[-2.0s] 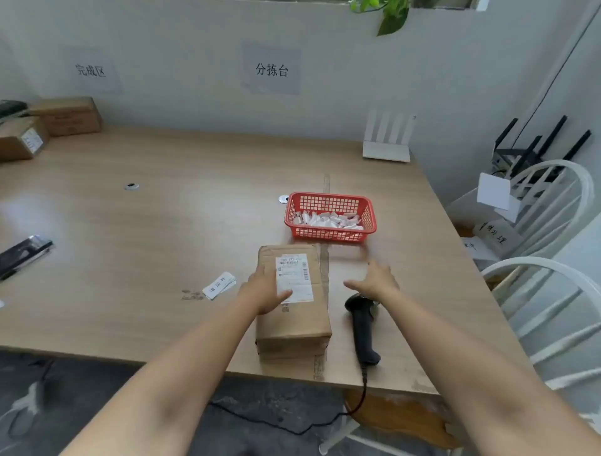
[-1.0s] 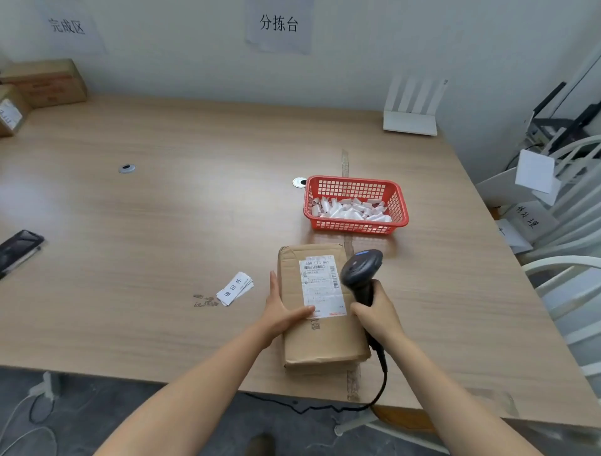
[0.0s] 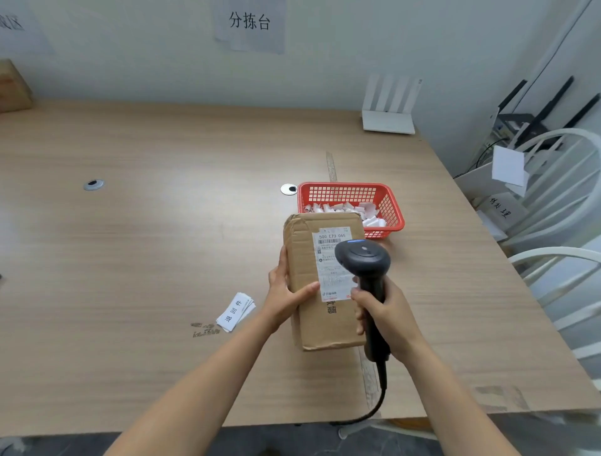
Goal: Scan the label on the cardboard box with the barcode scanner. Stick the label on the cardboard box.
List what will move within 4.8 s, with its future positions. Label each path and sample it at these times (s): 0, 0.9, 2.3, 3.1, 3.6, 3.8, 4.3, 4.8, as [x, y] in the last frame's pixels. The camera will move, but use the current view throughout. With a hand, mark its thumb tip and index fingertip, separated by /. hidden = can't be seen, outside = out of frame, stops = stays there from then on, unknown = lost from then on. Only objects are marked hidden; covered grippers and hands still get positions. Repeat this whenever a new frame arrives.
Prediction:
cardboard box with shipping label: [327, 280] [327, 274] [339, 297] stops
black barcode scanner: [371, 291] [373, 287] [409, 306] [407, 325] stops
white return label sticker: [235, 311] [235, 311] [235, 311] [237, 307] [237, 310] [236, 311] [244, 308] [248, 266]
left hand: [323, 284]/[287, 241] [323, 271]/[293, 235] [298, 283]/[293, 276] [226, 319]/[225, 309] [224, 312]/[225, 312] [222, 313]/[222, 310] [219, 324]/[217, 312] [228, 273]/[229, 274]
right hand: [351, 292]/[356, 288] [350, 280]/[353, 279] [392, 290]/[427, 277] [249, 317]/[251, 305] [245, 303]/[249, 301] [247, 303]/[247, 307] [256, 301]/[258, 307] [261, 259]/[259, 264]

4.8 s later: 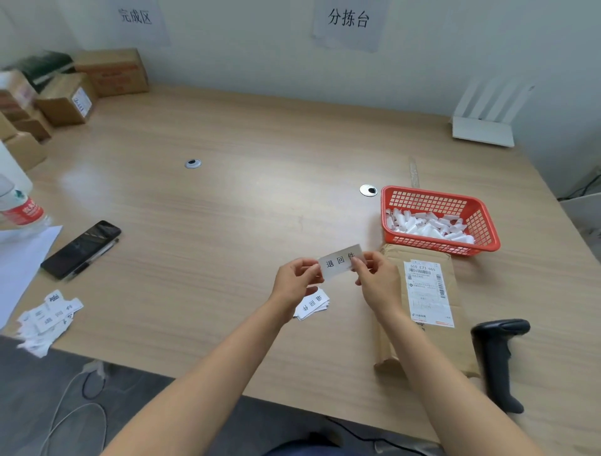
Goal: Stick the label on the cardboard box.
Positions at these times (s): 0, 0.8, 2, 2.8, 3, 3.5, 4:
white return label sticker: [341, 261] [353, 254] [367, 261] [512, 238] [505, 231] [468, 222] [470, 226]
sticker backing paper: hidden hidden hidden [401, 229] [419, 212] [412, 198] hidden
left hand: [319, 264]/[322, 266] [345, 256]/[350, 259] [360, 256]/[367, 263] [389, 232]/[395, 234] [407, 217]/[415, 217] [402, 202]/[410, 207] [415, 203]/[412, 208]
right hand: [355, 257]/[353, 261] [349, 264]/[347, 259] [359, 253]/[360, 256] [535, 238]/[525, 240] [530, 232]/[523, 235] [481, 226]/[480, 226] [481, 228]/[480, 229]

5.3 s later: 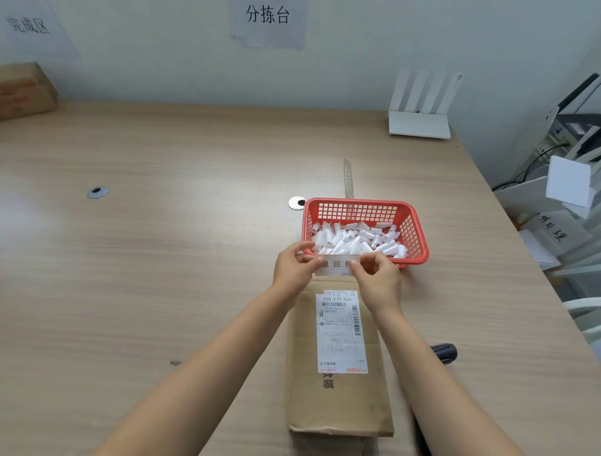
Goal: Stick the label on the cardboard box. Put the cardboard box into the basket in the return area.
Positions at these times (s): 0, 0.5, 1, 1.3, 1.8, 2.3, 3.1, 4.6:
cardboard box with shipping label: [338, 357] [338, 357] [338, 357] [338, 357] [339, 347] [341, 351] outside outside
white return label sticker: [337, 264] [333, 275] [332, 280] [333, 280] [333, 280] [353, 277] outside outside
left hand: [323, 258]/[315, 243] [323, 270]/[315, 257] [320, 275]/[310, 259] [304, 279]/[290, 266] [331, 374]/[313, 309] [323, 391]/[318, 302] outside outside
right hand: [350, 260]/[354, 261] [346, 267]/[350, 271] [337, 279]/[354, 276] [364, 284]/[369, 275] [345, 367]/[357, 312] [335, 387]/[371, 324] outside outside

